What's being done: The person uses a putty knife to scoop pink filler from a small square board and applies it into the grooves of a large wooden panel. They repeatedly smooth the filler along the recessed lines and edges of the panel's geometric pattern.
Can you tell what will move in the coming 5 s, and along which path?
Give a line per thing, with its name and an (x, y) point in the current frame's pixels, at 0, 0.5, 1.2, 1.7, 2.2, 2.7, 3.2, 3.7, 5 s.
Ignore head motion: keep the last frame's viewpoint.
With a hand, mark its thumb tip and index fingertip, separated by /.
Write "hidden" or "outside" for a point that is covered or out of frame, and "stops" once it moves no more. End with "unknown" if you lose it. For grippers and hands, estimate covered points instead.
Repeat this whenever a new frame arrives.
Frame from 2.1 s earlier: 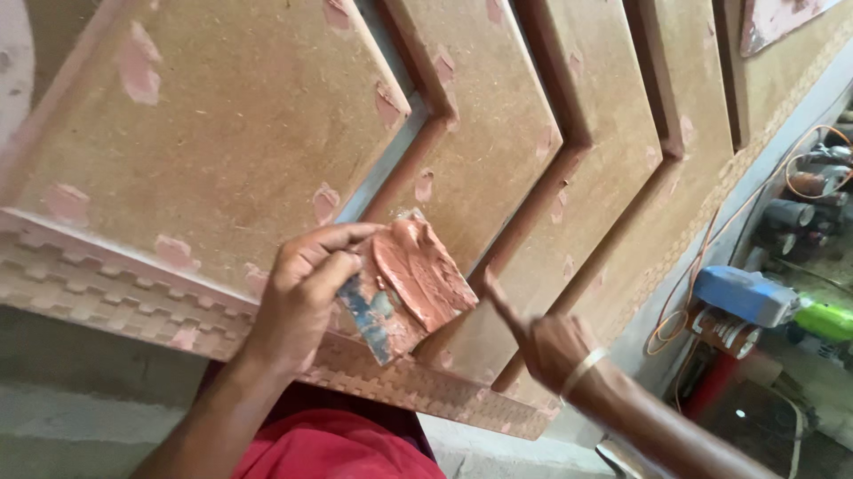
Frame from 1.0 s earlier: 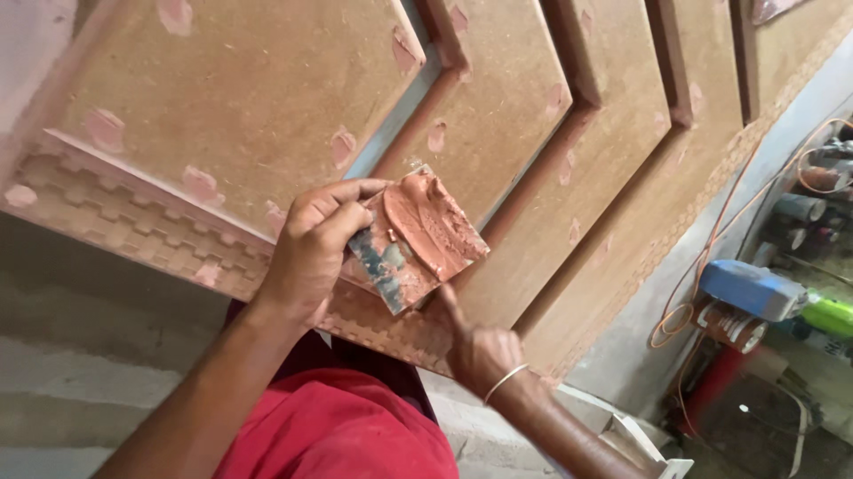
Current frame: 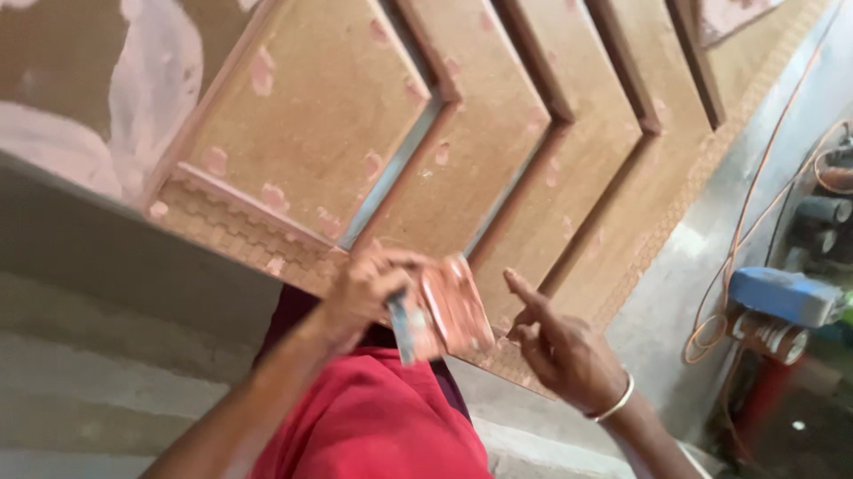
flat metal putty blade with pink filler: (440, 309) (434, 314) (402, 286) (427, 301) (589, 446) outside outside (660, 464) outside
left hand: (402, 283)/(427, 272) (398, 294)/(421, 273) (369, 267)/(390, 246) (394, 272)/(419, 261) (583, 404)/(604, 399) (680, 471)/(682, 471) (672, 462)/(674, 471) (658, 439)/(666, 441) outside
right hand: (524, 333)/(514, 273) (459, 338)/(455, 302) (457, 326)/(445, 303) (488, 327)/(468, 299) (662, 464)/(679, 418) outside outside outside outside

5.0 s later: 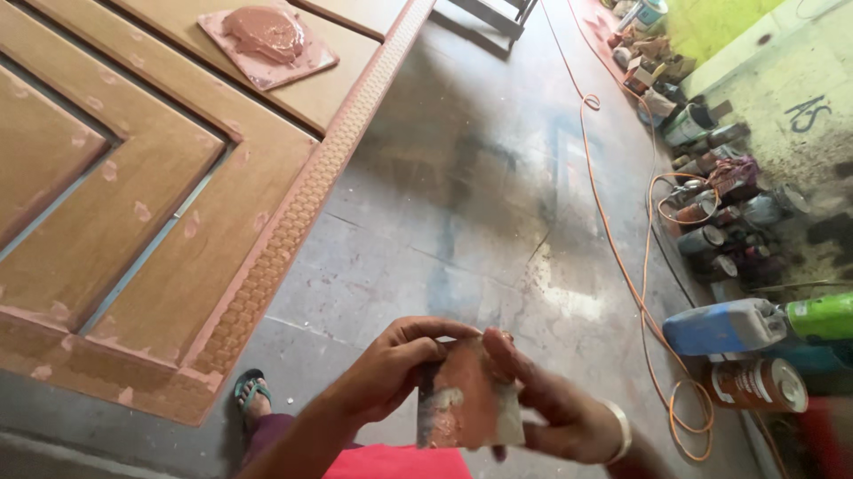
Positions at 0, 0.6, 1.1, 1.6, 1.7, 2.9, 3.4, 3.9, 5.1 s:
flat metal putty blade with pink filler: (469, 395) (457, 375) (415, 365) (362, 255) (345, 218) (148, 75) (86, 49) (69, 51) (102, 102)
left hand: (438, 351)/(471, 337) (431, 348)/(452, 334) (390, 331)/(414, 317) (336, 228)/(357, 212) (318, 191)/(340, 180) (132, 94)/(124, 85) (76, 71)/(63, 61) (56, 73)/(45, 62) (92, 125)/(76, 113)
right hand: (510, 436)/(495, 334) (510, 374)/(483, 341) (462, 330)/(433, 296) (388, 249)/(371, 185) (392, 192)/(360, 155) (86, 18)/(83, 19) outside outside/(59, 14) (178, 55)/(149, 68)

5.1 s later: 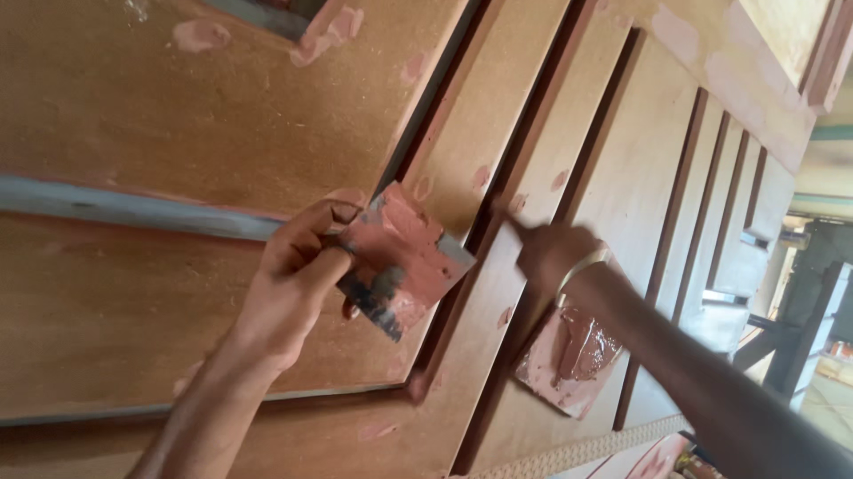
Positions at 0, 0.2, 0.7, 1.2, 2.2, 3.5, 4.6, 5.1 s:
flat metal putty blade with pink filler: (401, 262) (408, 316) (419, 320) (400, 342) (337, 384) (320, 439) (320, 470) (282, 405)
left hand: (347, 256)/(369, 216) (365, 302)/(389, 276) (380, 288)/(398, 277) (359, 318)/(383, 295) (291, 358)/(324, 335) (279, 412)/(303, 414) (290, 445)/(316, 423) (243, 370)/(277, 355)
right hand: (530, 264)/(501, 206) (508, 314)/(476, 253) (514, 386)/(476, 362) (521, 290)/(479, 236) (478, 381)/(436, 331) (435, 450)/(413, 394) outside/(401, 471) (373, 473)/(384, 400)

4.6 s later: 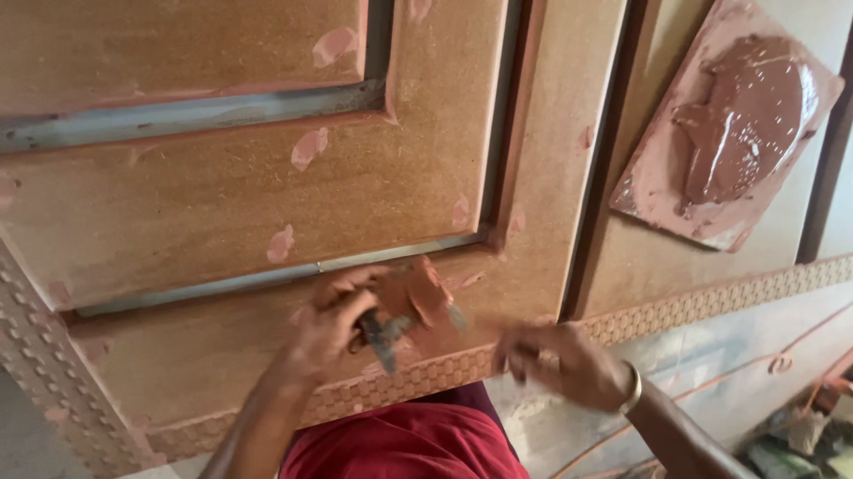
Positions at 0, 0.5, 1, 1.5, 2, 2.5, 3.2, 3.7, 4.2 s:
flat metal putty blade with pink filler: (411, 315) (346, 259) (295, 263) (223, 256) (135, 216) (52, 245) (15, 379) (209, 403) (286, 386)
left hand: (378, 297)/(399, 279) (303, 234)/(332, 219) (247, 240)/(279, 223) (168, 231)/(207, 214) (62, 204)/(94, 171) outside/(20, 207) outside (159, 394)/(190, 361) (263, 413)/(254, 379)
right hand: (516, 355)/(479, 307) (465, 316)/(466, 256) (459, 295)/(489, 228) (369, 323)/(384, 256) (229, 350)/(259, 281) (250, 345)/(278, 282) (106, 391)/(75, 308) (267, 424)/(201, 430) (222, 280)/(149, 279)

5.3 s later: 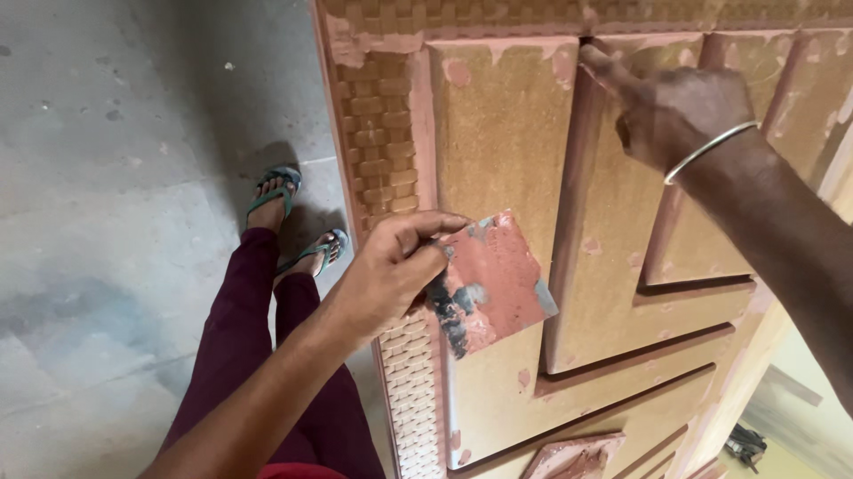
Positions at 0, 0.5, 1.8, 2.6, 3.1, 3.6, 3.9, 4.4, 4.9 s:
flat metal putty blade with pink filler: (490, 283) (508, 337) (474, 381) (450, 403) (467, 422) (517, 469) (567, 410) (693, 398) (684, 357)
left hand: (441, 250)/(467, 231) (462, 304)/(487, 283) (433, 351)/(456, 329) (415, 373)/(438, 353) (436, 388)/(462, 366) (514, 419)/(534, 420) (574, 374)/(579, 372) (715, 371)/(717, 371) (708, 335)/(694, 336)
right hand: (638, 118)/(604, 63) (601, 330)/(571, 265) (600, 255)/(564, 202) (587, 352)/(554, 310) (591, 441)/(559, 381) outside outside (717, 347)/(719, 340) (728, 303)/(709, 299)

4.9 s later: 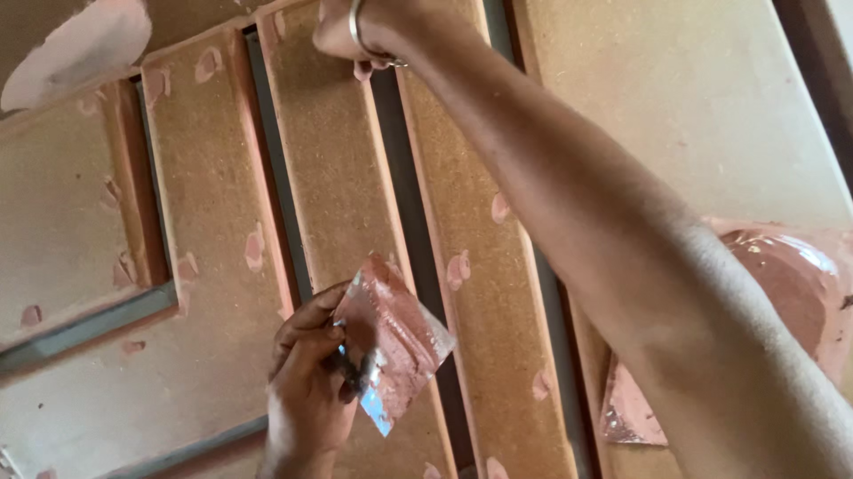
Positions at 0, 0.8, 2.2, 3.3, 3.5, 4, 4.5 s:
flat metal putty blade with pink filler: (389, 343) (335, 430) outside outside outside outside outside
left hand: (332, 334)/(363, 286) (283, 432)/(306, 365) outside outside outside outside outside
right hand: (333, 21)/(349, 41) (391, 364)/(423, 277) outside unknown

